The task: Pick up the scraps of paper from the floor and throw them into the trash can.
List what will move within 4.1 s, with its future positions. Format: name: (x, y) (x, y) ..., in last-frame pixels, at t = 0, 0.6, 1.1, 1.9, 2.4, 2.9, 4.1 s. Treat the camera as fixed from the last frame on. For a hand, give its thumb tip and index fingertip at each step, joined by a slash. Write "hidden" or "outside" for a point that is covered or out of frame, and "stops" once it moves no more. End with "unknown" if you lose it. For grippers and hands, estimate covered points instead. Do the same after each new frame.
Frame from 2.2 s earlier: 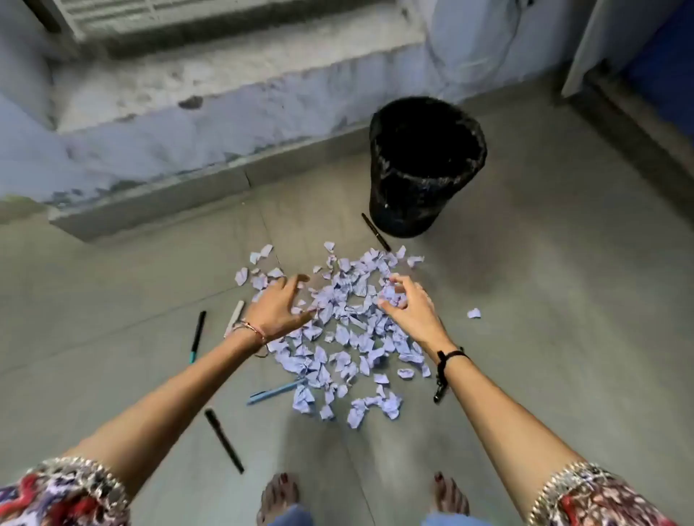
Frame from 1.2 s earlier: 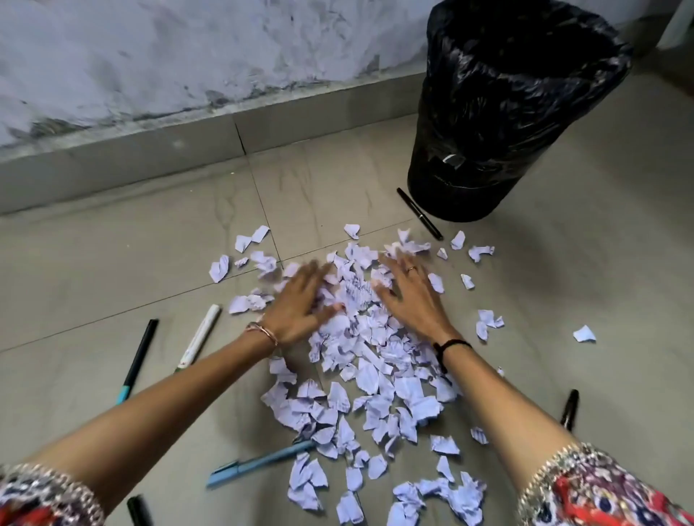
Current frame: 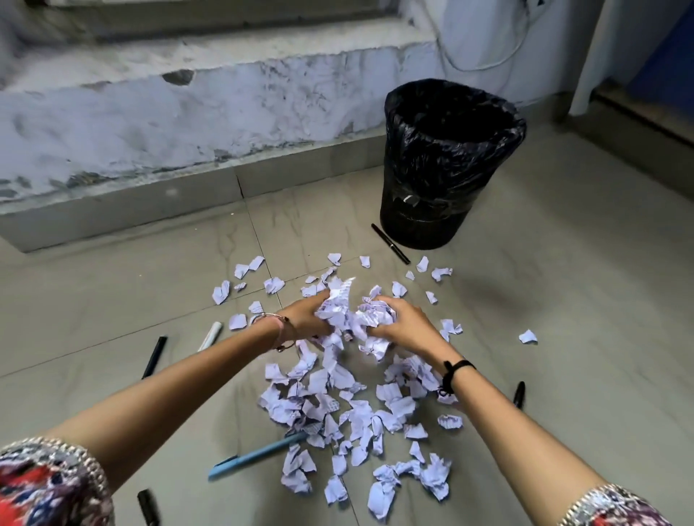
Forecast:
bunch of white paper scraps: (354, 314) (452, 84) (466, 105) hidden hidden hidden hidden
bunch of white paper scraps: (352, 399) (352, 399) (352, 399) (352, 399) (355, 389) (351, 383) (354, 378)
left hand: (330, 325)/(333, 288) (406, 112)/(424, 92) (468, 106)/(465, 104) (389, 217)/(396, 216) (292, 267)/(280, 255) (255, 275)/(237, 257) (346, 376)/(344, 323)
right hand: (368, 328)/(366, 298) (460, 99)/(454, 67) (461, 96)/(468, 98) (427, 223)/(427, 230) (397, 283)/(403, 265) (351, 267)/(359, 246) (359, 356)/(359, 319)

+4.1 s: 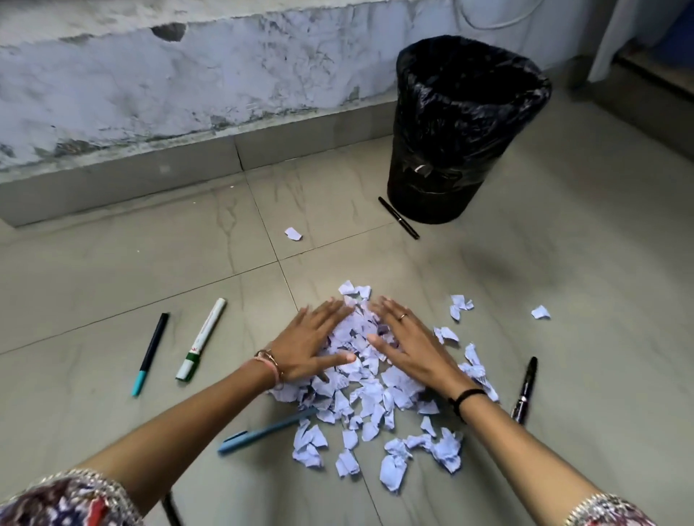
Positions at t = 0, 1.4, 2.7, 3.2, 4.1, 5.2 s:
bunch of white paper scraps: (360, 358) (360, 337) outside (488, 51) hidden hidden
bunch of white paper scraps: hidden (380, 412) (380, 412) (380, 412) (380, 412) (376, 363)
left hand: (355, 356)/(352, 303) (347, 361)/(351, 313) (491, 49)/(515, 20) (463, 76)/(459, 44) (380, 274)/(376, 251) (324, 254)/(311, 234)
right hand: (369, 336)/(368, 299) (366, 361)/(355, 313) (517, 28)/(514, 4) (486, 65)/(485, 62) (511, 310)/(531, 298) (424, 275)/(432, 257)

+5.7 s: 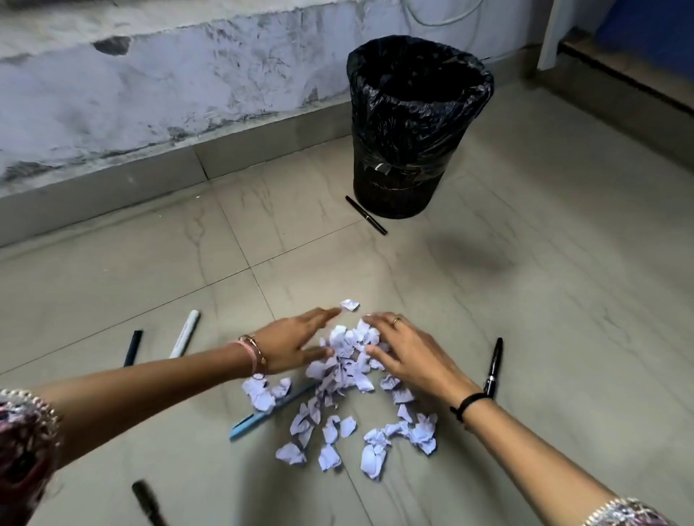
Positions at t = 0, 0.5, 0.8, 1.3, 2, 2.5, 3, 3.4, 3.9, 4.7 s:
bunch of white paper scraps: (352, 374) (337, 387) (334, 396) (341, 380) (347, 387) (345, 374) (336, 361) (335, 369) (340, 366) (337, 352)
light blue pen: (271, 410) (307, 389) (242, 402) (194, 387) stops
left hand: (337, 349)/(340, 307) (306, 386)/(294, 380) (262, 372)/(255, 378) (280, 405)/(255, 374) (318, 480)/(297, 394) (357, 457)/(322, 387) (323, 341)/(283, 316) (337, 355)/(320, 325) (325, 411)/(316, 317) (326, 361)/(328, 336)
right hand: (366, 344)/(364, 314) (336, 359)/(333, 352) (332, 343)/(328, 338) (377, 329)/(381, 315) (409, 470)/(406, 371) (347, 441)/(368, 359) (353, 335)/(363, 300) (333, 349)/(332, 317) (359, 418)/(337, 321) (344, 364)/(335, 357)

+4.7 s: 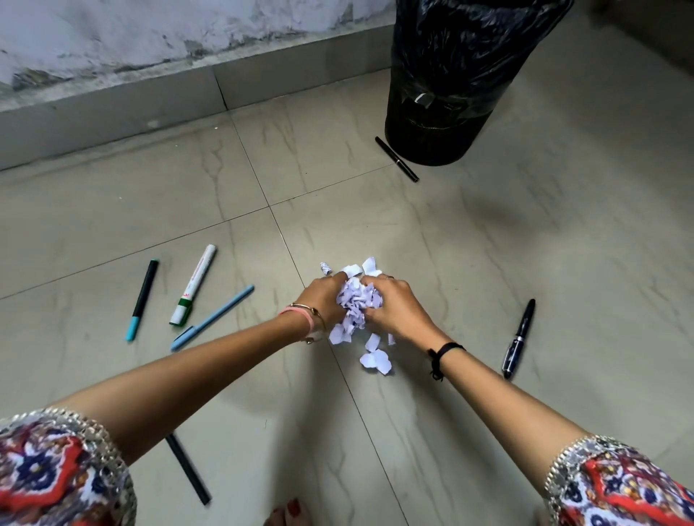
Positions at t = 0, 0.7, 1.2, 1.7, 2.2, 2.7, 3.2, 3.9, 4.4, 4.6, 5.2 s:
bunch of white paper scraps: (358, 298) (403, 172) outside (474, 5) hidden hidden hidden hidden hidden hidden hidden
bunch of white paper scraps: hidden (363, 342) (363, 342) (363, 342) (363, 342) (363, 342) (356, 334) (352, 338) (354, 326) (351, 322) (369, 276)
left hand: (348, 305)/(350, 281) (372, 196)/(388, 179) outside outside outside (368, 166)/(375, 163) (337, 305)/(342, 288) (343, 357)/(338, 307) (342, 326)/(341, 313) (342, 325)/(339, 317) (343, 282)/(338, 277)
right hand: (366, 309)/(358, 301) (416, 185)/(417, 179) outside outside outside (414, 182)/(408, 184) (361, 298)/(347, 280) (360, 370)/(349, 300) (355, 332)/(350, 320) (358, 327)/(361, 328) (386, 285)/(396, 284)

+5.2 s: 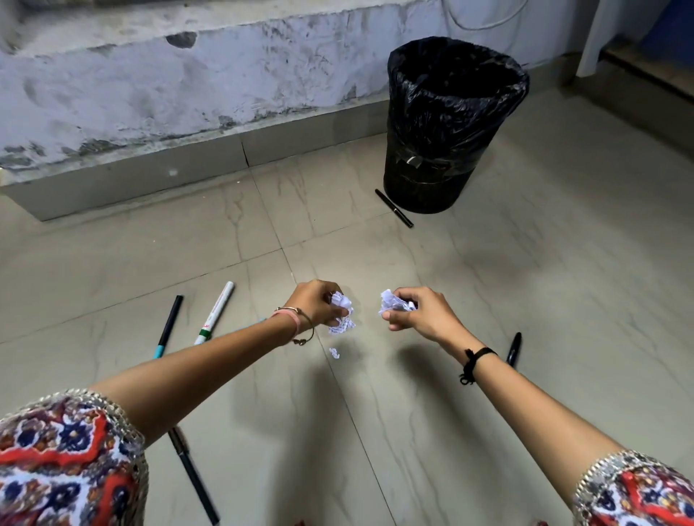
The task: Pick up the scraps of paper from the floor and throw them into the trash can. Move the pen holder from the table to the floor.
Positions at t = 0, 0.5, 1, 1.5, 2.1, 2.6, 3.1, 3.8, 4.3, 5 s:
bunch of white paper scraps: (369, 307) (450, 75) (461, 92) hidden hidden hidden (450, 115) stops
left hand: (346, 313)/(341, 308) (436, 86)/(432, 72) (456, 55)/(463, 46) (419, 93)/(431, 87) (338, 350)/(342, 337) (360, 254)/(366, 258) (440, 59)/(438, 70) unknown
right hand: (384, 316)/(392, 315) (452, 84)/(456, 81) (459, 61)/(463, 60) (444, 94)/(445, 88) (376, 303)/(374, 305) (392, 247)/(390, 248) (485, 72)/(482, 61) unknown

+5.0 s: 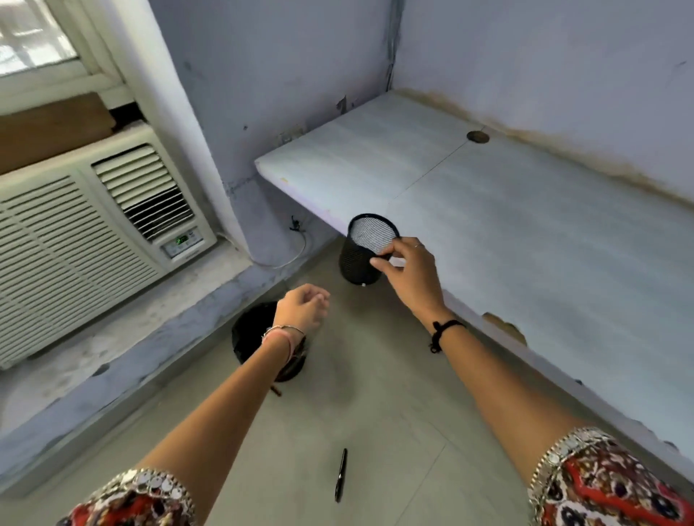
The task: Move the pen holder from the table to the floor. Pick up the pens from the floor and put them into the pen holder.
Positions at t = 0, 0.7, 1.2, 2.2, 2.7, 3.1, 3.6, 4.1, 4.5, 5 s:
black mesh pen holder: (368, 249) (269, 454) (274, 458) stops
light blue pen: hidden hidden hidden outside (243, 489) (259, 477) (254, 453) (256, 476) stops
thick black pen with silver trim: (340, 475) (340, 475) (340, 475) (290, 447) (290, 446) (294, 438) (288, 447) (287, 444) stops
left hand: (316, 299)/(329, 301) (252, 486)/(251, 465) (263, 487)/(265, 475) outside (242, 477)/(241, 473) (261, 474)/(259, 469) (264, 452)/(264, 453) (243, 476)/(243, 473) outside outside
right hand: (373, 262)/(379, 260) (268, 470)/(271, 466) (282, 474)/(284, 456) (279, 467)/(285, 460) (281, 463)/(287, 451) (286, 458)/(285, 449) (284, 457)/(281, 461) (265, 471)/(263, 471) (200, 522)/(195, 524) outside

